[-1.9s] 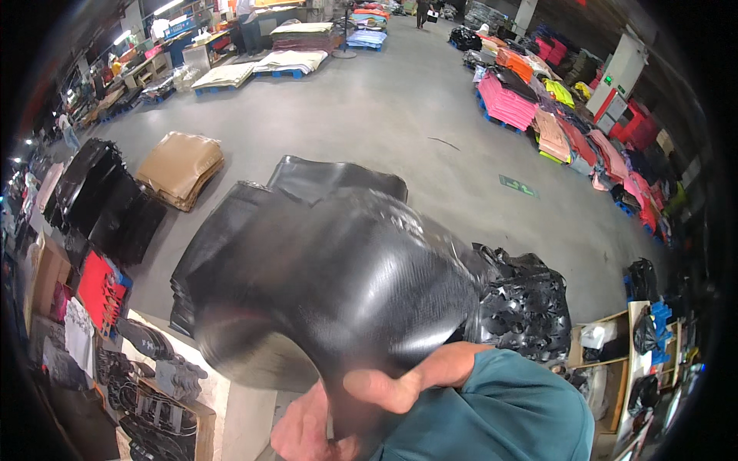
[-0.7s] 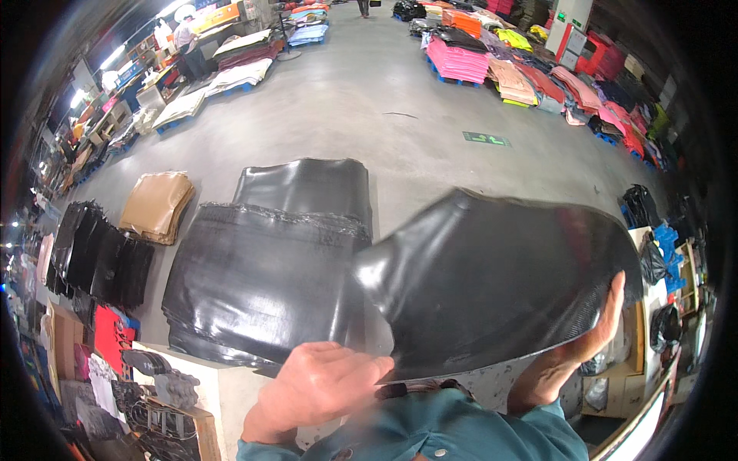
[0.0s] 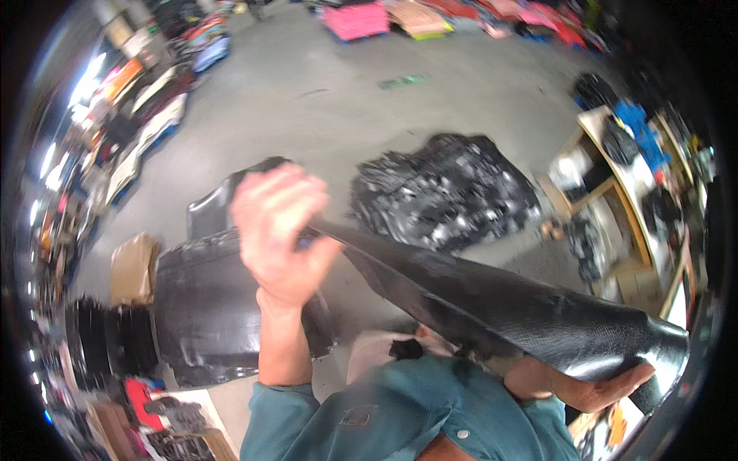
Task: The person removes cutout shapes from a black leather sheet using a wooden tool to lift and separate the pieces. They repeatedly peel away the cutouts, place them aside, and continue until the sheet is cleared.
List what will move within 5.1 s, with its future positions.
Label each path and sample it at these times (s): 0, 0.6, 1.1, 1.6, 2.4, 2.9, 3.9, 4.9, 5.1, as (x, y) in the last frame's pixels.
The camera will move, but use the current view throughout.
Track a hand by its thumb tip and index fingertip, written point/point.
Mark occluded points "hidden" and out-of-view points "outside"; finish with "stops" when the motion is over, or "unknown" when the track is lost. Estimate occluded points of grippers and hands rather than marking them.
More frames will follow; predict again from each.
black leather sheet: (496, 305) (591, 248) (626, 252) (682, 252) (661, 334) (643, 350) (634, 346) (664, 336) (660, 336)
left hand: (319, 225)/(299, 199) (483, 160)/(493, 164) (553, 171)/(559, 176) (623, 175)/(620, 182) (663, 276)/(656, 283) (660, 285)/(654, 285) (656, 274)/(652, 274) (681, 329)/(681, 326) (661, 330)/(665, 335)
right hand: (616, 358)/(651, 362) (611, 394)/(646, 387) (637, 342)/(658, 332) (682, 348)/(692, 333) (645, 367)/(641, 373) (620, 359)/(615, 373) (611, 337)/(598, 333) (644, 393)/(633, 405) (636, 382)/(632, 397)

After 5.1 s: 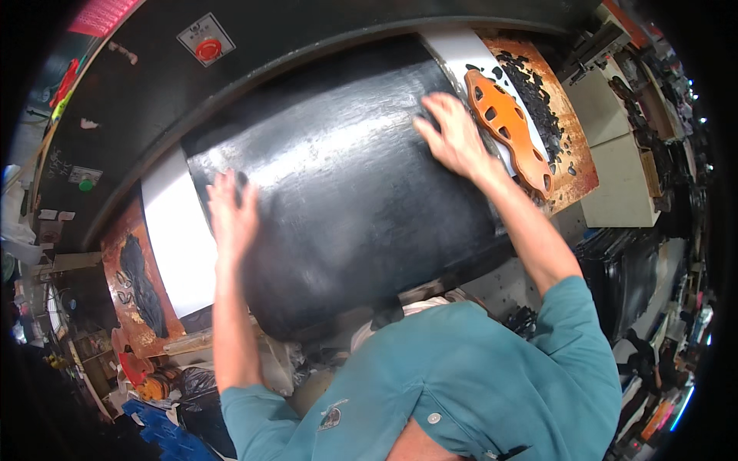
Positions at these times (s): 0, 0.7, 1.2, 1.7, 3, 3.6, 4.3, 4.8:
black leather sheet: (340, 190) (376, 150) (383, 135) (383, 135) (383, 135) (383, 135) (383, 135) (346, 184)
orange sole-shaped cutting die: (510, 129) (499, 117) (496, 123) (562, 90) (400, 164) stops
small black leather scraps: (489, 71) (489, 71) (489, 71) (489, 71) (489, 92) (506, 80) (519, 83) (515, 89)
left hand: (248, 181)/(225, 163) (323, 137)/(298, 109) (339, 154)/(318, 123) unknown
right hand: (416, 120)/(425, 94) (472, 127)/(502, 92) (505, 154)/(520, 122) (588, 96)/(540, 77) (431, 123)/(426, 96) (456, 79)/(458, 65) (510, 117)/(507, 105) (470, 155)/(472, 122)

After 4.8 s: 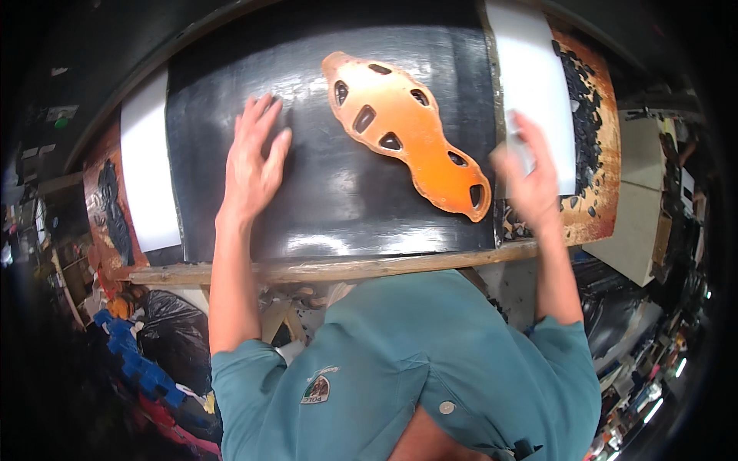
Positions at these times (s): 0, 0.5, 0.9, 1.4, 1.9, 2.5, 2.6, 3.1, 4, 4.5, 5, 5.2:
black leather sheet: (329, 144) (322, 121) (306, 127) (290, 118) (284, 115) (289, 111) (289, 111) (349, 96) (364, 80) stops
orange sole-shaped cutting die: (406, 134) (414, 87) (415, 97) (412, 123) (335, 130) (201, 127) (200, 127) (203, 139) stops
rusty sliding press tray with wooden handle: (346, 267) (346, 267) (346, 267) (346, 267) (346, 267) (346, 267) (346, 267) (340, 250) (396, 208) (362, 207) (342, 202) (328, 207)
left hand: (287, 133)/(280, 102) (294, 119)/(276, 86) (243, 169)/(215, 141) (264, 179)/(225, 153) (249, 185)/(216, 154) (241, 178)/(215, 147) (240, 178)/(215, 146) (245, 195)/(229, 169) (238, 249)/(227, 273) (235, 255)/(220, 283) (245, 230)/(239, 246) (255, 227)/(249, 241)
right hand: (492, 151)/(509, 114) (382, 115)/(423, 51) (432, 131)/(390, 69) (399, 184)/(454, 119) (355, 198)/(391, 123) (251, 170)/(244, 110) (249, 165)/(244, 109) (342, 138)/(347, 93) (646, 142)/(630, 158) (530, 193)/(533, 200) (474, 175)/(471, 184) (361, 170)/(368, 152)

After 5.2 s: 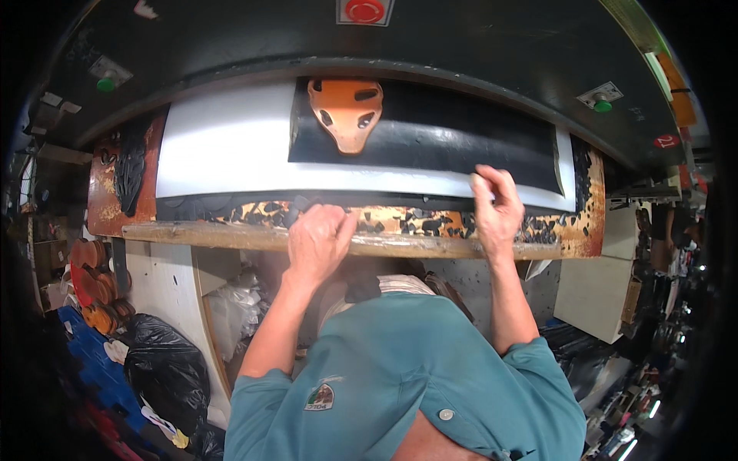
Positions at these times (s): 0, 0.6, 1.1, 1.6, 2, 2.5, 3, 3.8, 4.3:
black leather sheet: (432, 133) (432, 133) (439, 105) (412, 89) stops
orange sole-shaped cutting die: (346, 111) (341, 98) (376, 93) (389, 90) (464, 106) (487, 115) (415, 108) (431, 112) (441, 134)
rusty sliding press tray with wooden handle: (386, 236) (365, 256) (365, 256) (365, 256) (365, 256) (365, 256) (365, 256) (398, 245) (418, 216)
black sole-shaped leather cutout: hidden hidden (367, 98) (357, 106) (352, 114) stops
left hand: (351, 217)/(339, 229) (311, 157)/(308, 132) (393, 154)/(376, 139) (351, 138)/(345, 144) (330, 149)/(307, 123) (449, 271)/(458, 243) (375, 169)/(370, 133) (389, 229)/(389, 228) (389, 186)/(377, 197)
right hand: (473, 181)/(477, 171) (330, 143)/(356, 98) (385, 119)/(389, 91) (406, 113)/(396, 88) (477, 139)/(469, 108) (494, 152)/(491, 120) (405, 161)/(422, 117) (412, 146)/(441, 109) (599, 126)/(592, 132)

